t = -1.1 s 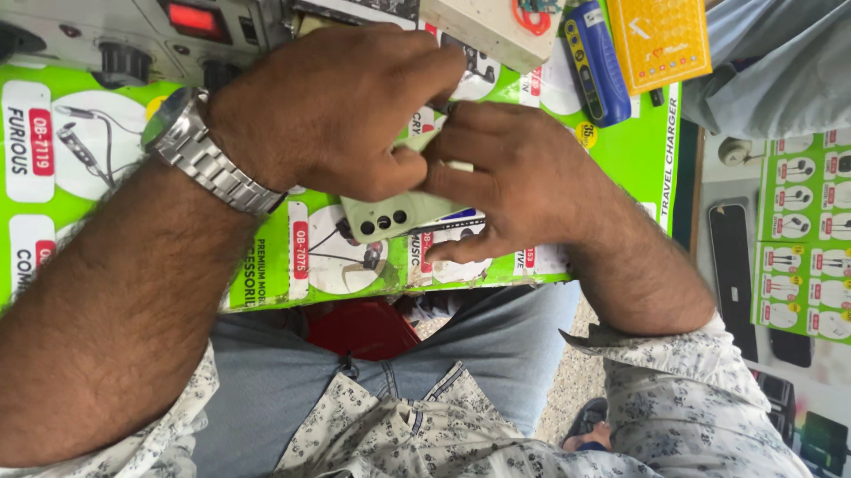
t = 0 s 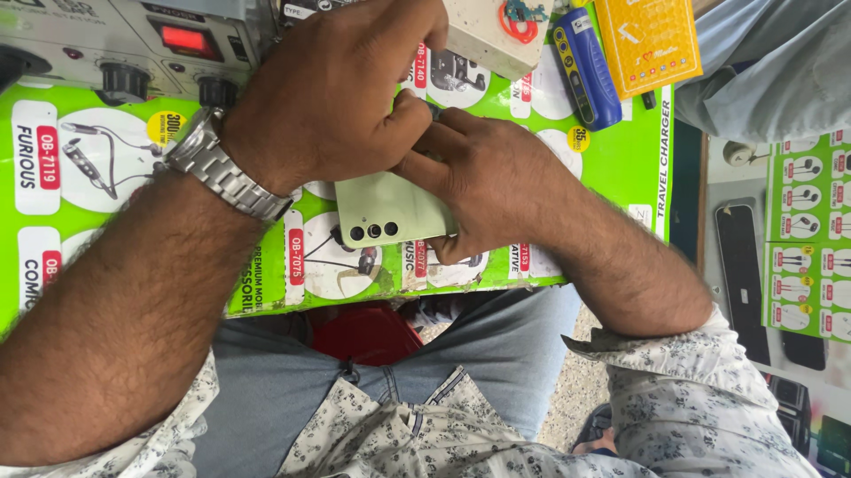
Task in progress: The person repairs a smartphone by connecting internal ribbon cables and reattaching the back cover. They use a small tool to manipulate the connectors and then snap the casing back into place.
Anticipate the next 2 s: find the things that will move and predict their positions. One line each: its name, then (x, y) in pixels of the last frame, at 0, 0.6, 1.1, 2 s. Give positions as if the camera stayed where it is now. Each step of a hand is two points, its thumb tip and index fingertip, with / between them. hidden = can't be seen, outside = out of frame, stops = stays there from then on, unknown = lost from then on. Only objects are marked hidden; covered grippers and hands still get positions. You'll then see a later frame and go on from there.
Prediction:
light green Samsung smartphone: (423, 202) (491, 88) (517, 34) outside
left hand: (399, 92)/(415, 46) outside (479, 175)/outside (460, 148)/outside
right hand: (448, 250)/(393, 155) (579, 101)/(440, 83) (603, 13)/(464, 8) outside

